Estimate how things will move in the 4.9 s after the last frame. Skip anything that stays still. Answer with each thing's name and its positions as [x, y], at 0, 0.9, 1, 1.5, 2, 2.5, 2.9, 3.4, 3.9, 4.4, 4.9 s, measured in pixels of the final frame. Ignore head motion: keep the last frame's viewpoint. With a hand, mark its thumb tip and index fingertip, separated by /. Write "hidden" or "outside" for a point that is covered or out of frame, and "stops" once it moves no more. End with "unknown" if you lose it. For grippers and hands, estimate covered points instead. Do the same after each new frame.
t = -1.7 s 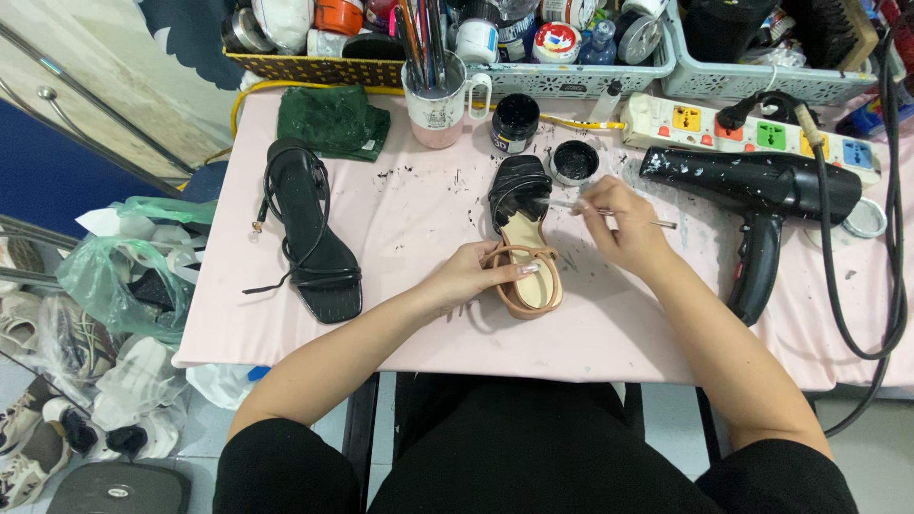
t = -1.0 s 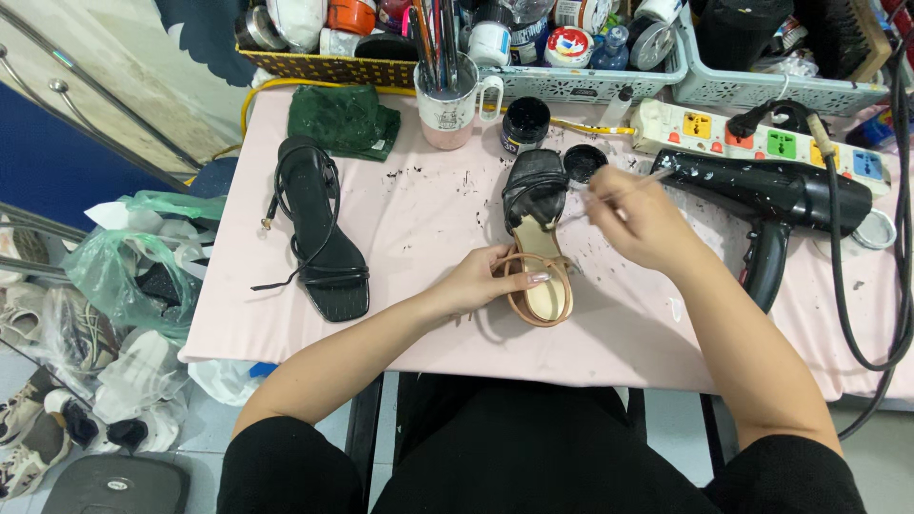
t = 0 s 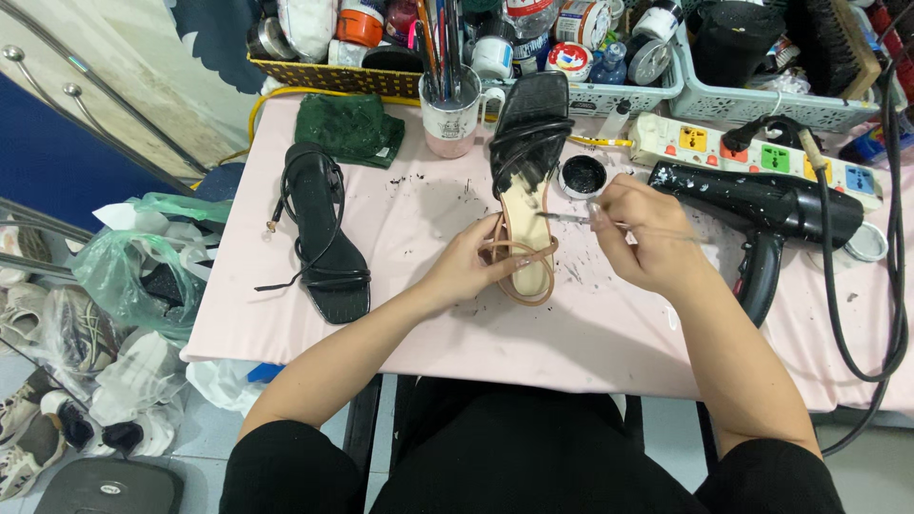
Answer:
thin paintbrush: [621, 226] [617, 222] [678, 224] [645, 221] [599, 240] stops
black hair dryer: [768, 204] [768, 204] [768, 204] [768, 204] [768, 205] [712, 209] [814, 138] [783, 179] [782, 186] [779, 217] [763, 219]
right hand: [588, 214]/[604, 219] [598, 212]/[609, 209] [617, 200]/[633, 201] [614, 222]/[614, 209] [735, 256]/[797, 254] [715, 292]/[720, 280] [767, 243]/[807, 193] [742, 241]/[769, 224] [737, 246]/[777, 218] [735, 258]/[788, 228] [718, 256]/[775, 223]

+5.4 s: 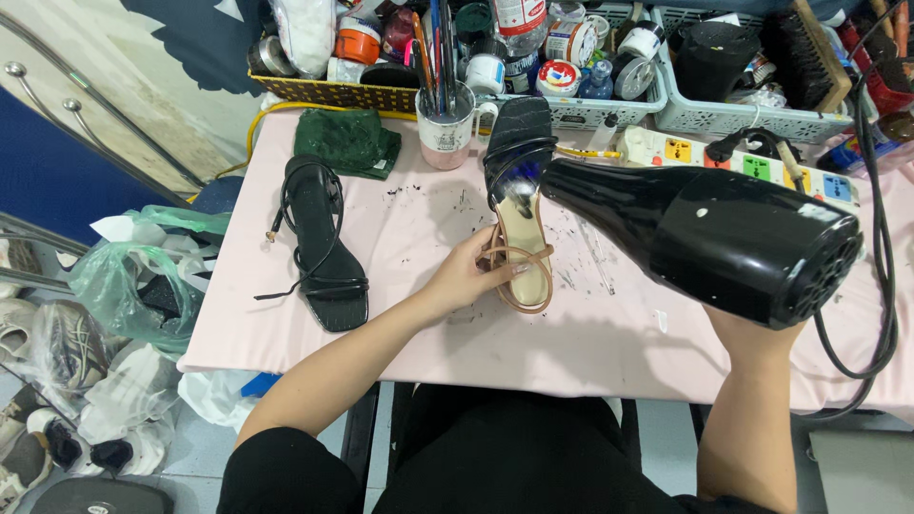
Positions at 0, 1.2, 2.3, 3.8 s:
black hair dryer: [714, 236] [731, 261] [742, 272] [757, 278]
right hand: [694, 263]/[748, 232] [729, 296]/[746, 262] [721, 293]/[768, 265] [723, 300]/[786, 273]

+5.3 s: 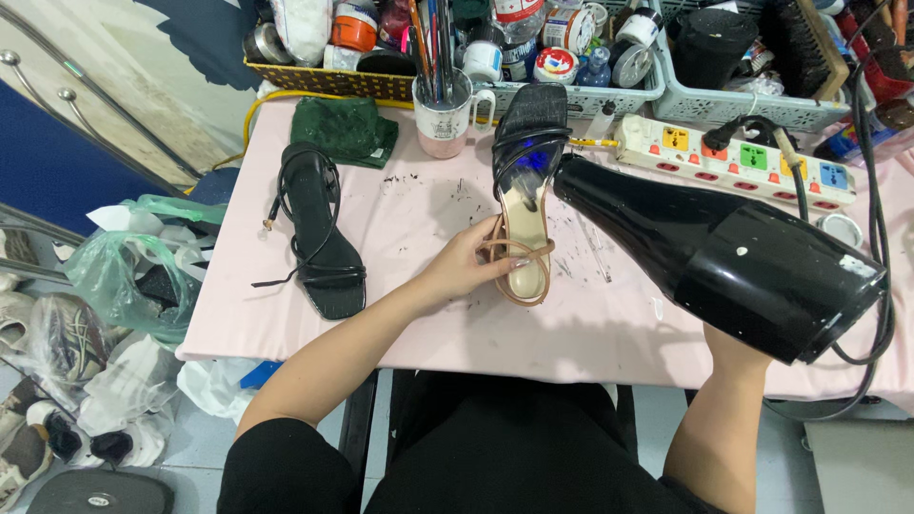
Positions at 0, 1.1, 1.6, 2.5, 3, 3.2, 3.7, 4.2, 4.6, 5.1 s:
black hair dryer: [728, 257] [755, 263] [740, 277] [698, 289] [701, 287] [699, 286] [712, 256] [732, 249] stops
right hand: [711, 284]/[750, 268] [704, 286]/[798, 281] [698, 291]/[742, 275] [691, 300]/[698, 285] [712, 327]/[706, 302] [714, 324]/[708, 297] [719, 292]/[743, 259] [685, 276]/[777, 256] [694, 280]/[797, 258] [695, 272]/[782, 250]

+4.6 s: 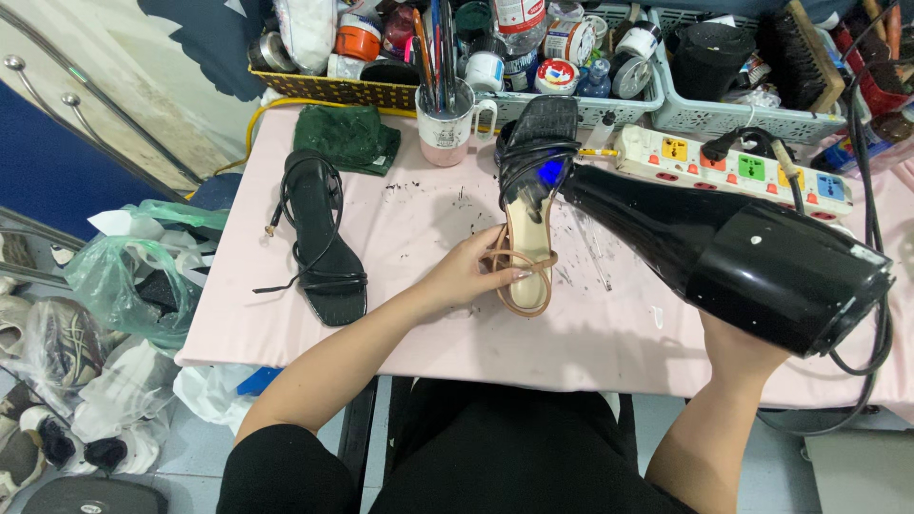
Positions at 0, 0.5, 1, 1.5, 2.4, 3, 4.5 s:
black hair dryer: [740, 258] [736, 255] [732, 249] [744, 251] [737, 256] [722, 264] [708, 228]
right hand: [695, 287]/[796, 267] [697, 280]/[782, 259] [693, 275]/[776, 250] [693, 275]/[775, 253] [699, 281]/[778, 261] [688, 296]/[762, 264] [701, 240]/[738, 218]

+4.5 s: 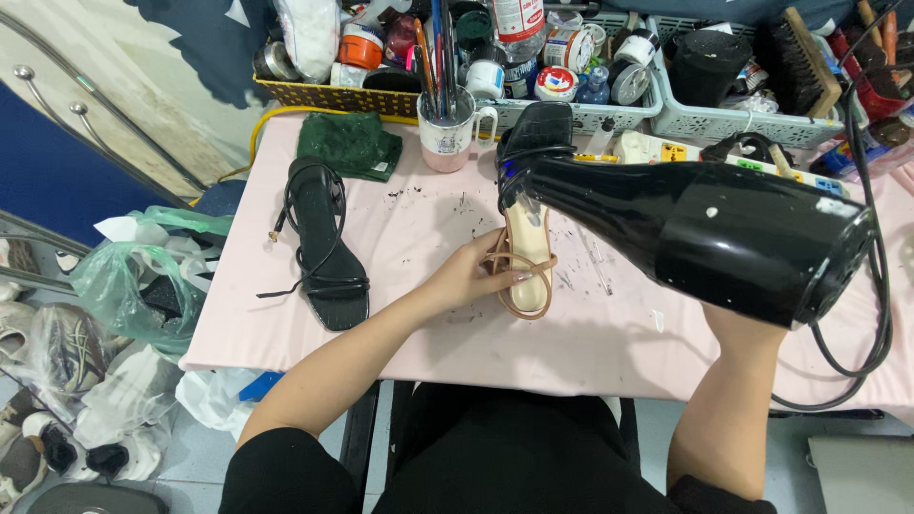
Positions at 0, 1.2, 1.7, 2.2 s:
black hair dryer: [707, 231] [744, 192] [736, 209] [727, 220]
right hand: [700, 243]/[736, 221] [721, 256]/[735, 258] [721, 263]/[756, 264] [616, 259]/[640, 238]

